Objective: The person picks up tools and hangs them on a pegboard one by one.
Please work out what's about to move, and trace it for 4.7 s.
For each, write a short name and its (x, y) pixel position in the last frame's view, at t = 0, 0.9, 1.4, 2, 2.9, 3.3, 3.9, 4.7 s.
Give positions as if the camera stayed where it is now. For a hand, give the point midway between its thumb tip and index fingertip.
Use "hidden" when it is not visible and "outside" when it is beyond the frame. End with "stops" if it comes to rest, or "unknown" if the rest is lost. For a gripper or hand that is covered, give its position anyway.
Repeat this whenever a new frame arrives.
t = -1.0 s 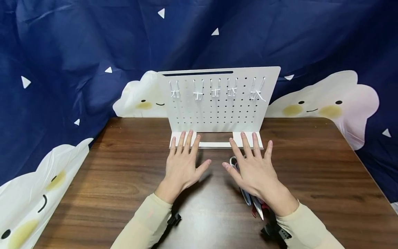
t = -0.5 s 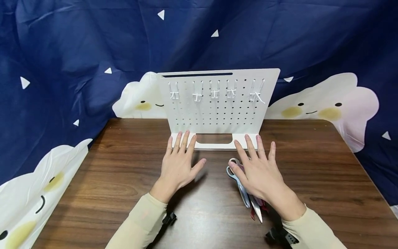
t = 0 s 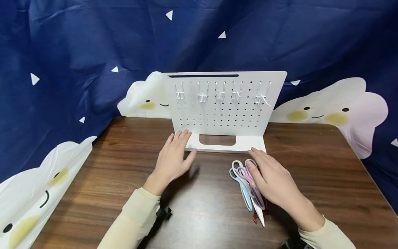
pink scissors: (252, 183) (252, 183) (252, 183) (251, 182) (254, 174) (244, 165) (232, 152) (218, 139)
left hand: (197, 141) (176, 123) (172, 118) (179, 117) stops
right hand: (252, 156) (259, 170) (260, 181) (258, 188) (259, 179) (251, 169) (239, 156) (224, 144)

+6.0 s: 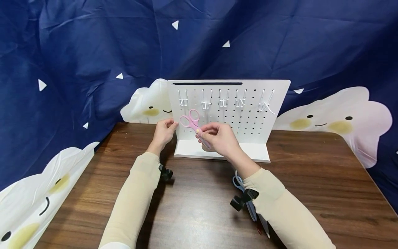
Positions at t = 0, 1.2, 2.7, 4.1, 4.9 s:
pink scissors: (197, 129) (186, 120) (184, 112) stops
right hand: (202, 133) (192, 124) (202, 124) (240, 150) (258, 166)

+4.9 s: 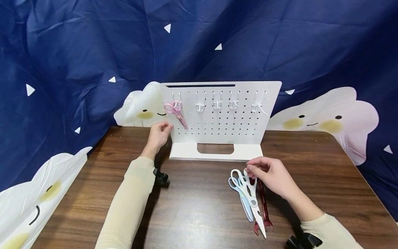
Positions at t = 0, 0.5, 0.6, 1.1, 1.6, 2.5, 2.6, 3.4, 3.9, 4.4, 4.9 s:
red combination wrench: (263, 201) (263, 201) (263, 201) (263, 201) (264, 200) (269, 199) (269, 196) (259, 173) (250, 161) (242, 156) (233, 151)
right hand: (252, 166) (259, 178) (261, 180) (267, 188) (266, 196) (269, 194) (269, 192) (261, 169) (251, 159) (243, 154) (234, 149)

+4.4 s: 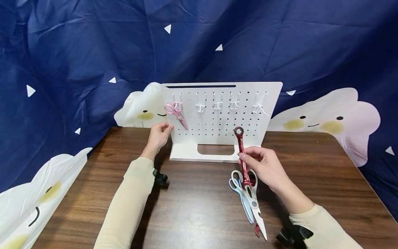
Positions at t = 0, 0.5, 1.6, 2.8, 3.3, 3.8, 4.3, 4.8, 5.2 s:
red combination wrench: (243, 157) (234, 152) (222, 146) (208, 138) (206, 133) (206, 128) (205, 125) (201, 123) (201, 123)
right hand: (243, 155) (235, 150) (224, 143) (210, 137) (208, 132) (209, 128) (208, 126) (214, 126) (225, 131)

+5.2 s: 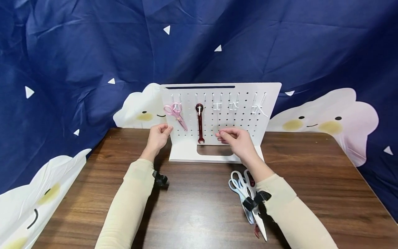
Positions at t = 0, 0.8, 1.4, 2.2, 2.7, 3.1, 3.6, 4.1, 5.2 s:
white kitchen scissors: (253, 205) (253, 205) (253, 205) (253, 205) (253, 205) (254, 203) (254, 203) (254, 202) (250, 186)
right hand: (224, 132) (240, 149) (247, 165) (253, 187) (257, 197) (258, 200) (257, 202) (256, 202) (252, 185)

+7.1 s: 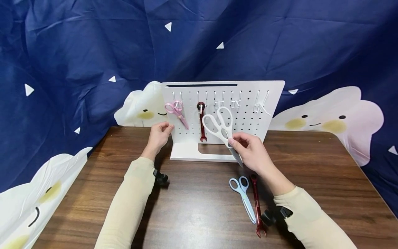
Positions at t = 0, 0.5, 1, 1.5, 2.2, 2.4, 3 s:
white kitchen scissors: (229, 142) (228, 138) (225, 133) (222, 128) stops
right hand: (233, 140) (232, 136) (229, 131) (227, 128) (233, 133) (235, 136) (248, 149)

